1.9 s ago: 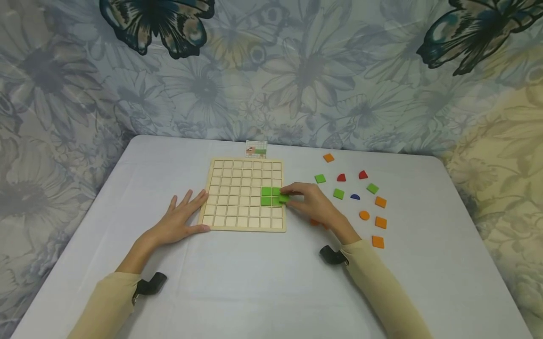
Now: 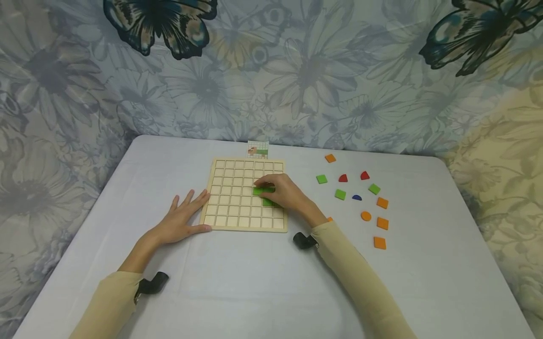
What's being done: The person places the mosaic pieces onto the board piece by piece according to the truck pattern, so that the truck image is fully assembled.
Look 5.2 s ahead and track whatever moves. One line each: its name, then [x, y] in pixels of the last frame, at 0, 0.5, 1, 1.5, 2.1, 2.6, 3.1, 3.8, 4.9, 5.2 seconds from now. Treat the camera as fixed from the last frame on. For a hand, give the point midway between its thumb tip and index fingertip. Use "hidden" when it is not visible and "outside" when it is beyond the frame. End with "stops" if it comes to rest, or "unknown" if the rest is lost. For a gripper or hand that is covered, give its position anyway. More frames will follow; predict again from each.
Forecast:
green square tile: [340, 195] [340, 195] [340, 195] [340, 195] [340, 195] [341, 193] [339, 191] [324, 186] [286, 184] [276, 185]
right hand: [264, 191] [268, 188] [291, 183] [317, 187] [343, 192] [349, 195] [347, 192] [332, 185] [293, 184] [283, 186]

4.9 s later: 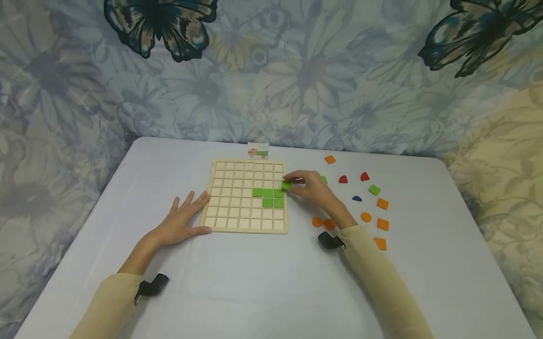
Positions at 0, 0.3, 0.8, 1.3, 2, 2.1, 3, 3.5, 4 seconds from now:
green square tile: [286, 186] [276, 187] [263, 188] [253, 190] [247, 192] stops
right hand: [293, 185] [283, 187] [269, 188] [259, 191] [252, 193] [252, 193] [281, 180] [314, 173] [324, 177]

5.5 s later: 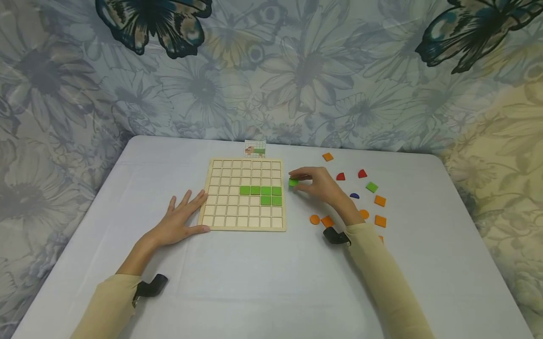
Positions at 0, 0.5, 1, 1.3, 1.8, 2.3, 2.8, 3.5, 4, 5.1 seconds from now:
green square tile: [294, 183] [283, 189] [272, 193] [263, 196] [255, 199] stops
right hand: [299, 182] [288, 188] [277, 193] [267, 195] [259, 199] [258, 202] [265, 197] [290, 182] [313, 179] [377, 184]

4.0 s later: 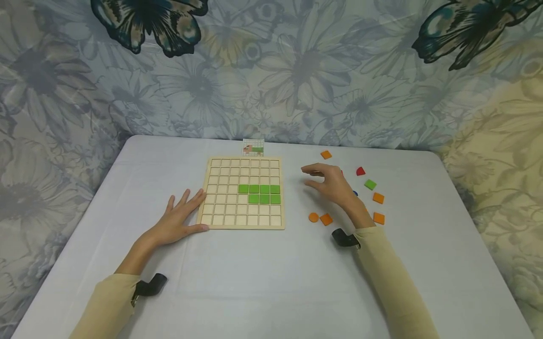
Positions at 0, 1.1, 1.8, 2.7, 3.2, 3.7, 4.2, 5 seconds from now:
green square tile: [370, 185] [370, 185] [371, 184] [359, 181] [340, 182] [318, 181] [297, 183] [266, 189]
right hand: [311, 177] [375, 182] [381, 183] [369, 180] [349, 182] [326, 181] [304, 184] [271, 189]

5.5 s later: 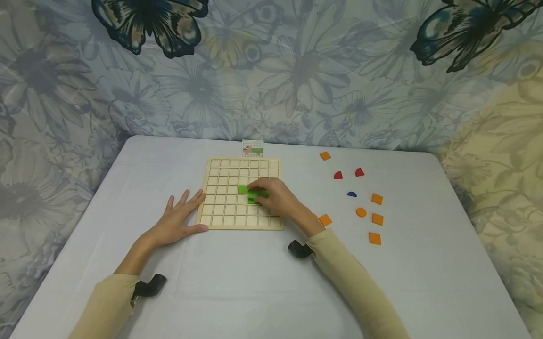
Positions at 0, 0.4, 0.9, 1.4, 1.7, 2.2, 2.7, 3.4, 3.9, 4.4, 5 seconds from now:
green square tile: [252, 194] [243, 198] stops
right hand: [257, 195] [248, 199] [245, 200] [249, 198] [263, 192] [294, 186] [321, 178] [342, 191] [334, 211] [334, 218] [333, 211]

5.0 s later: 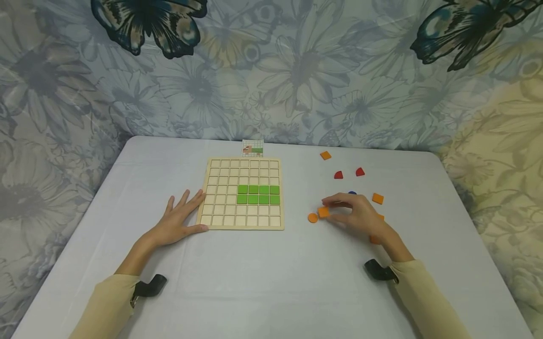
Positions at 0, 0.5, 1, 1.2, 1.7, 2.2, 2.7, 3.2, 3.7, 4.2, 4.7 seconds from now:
orange square tile: [323, 212] [306, 206] [294, 202] [288, 199] [271, 195] [256, 191] [236, 191] [232, 189] stops
right hand: [333, 212] [316, 206] [303, 202] [298, 199] [280, 195] [264, 190] [244, 190] [238, 188] [238, 189] [248, 184] [270, 184]

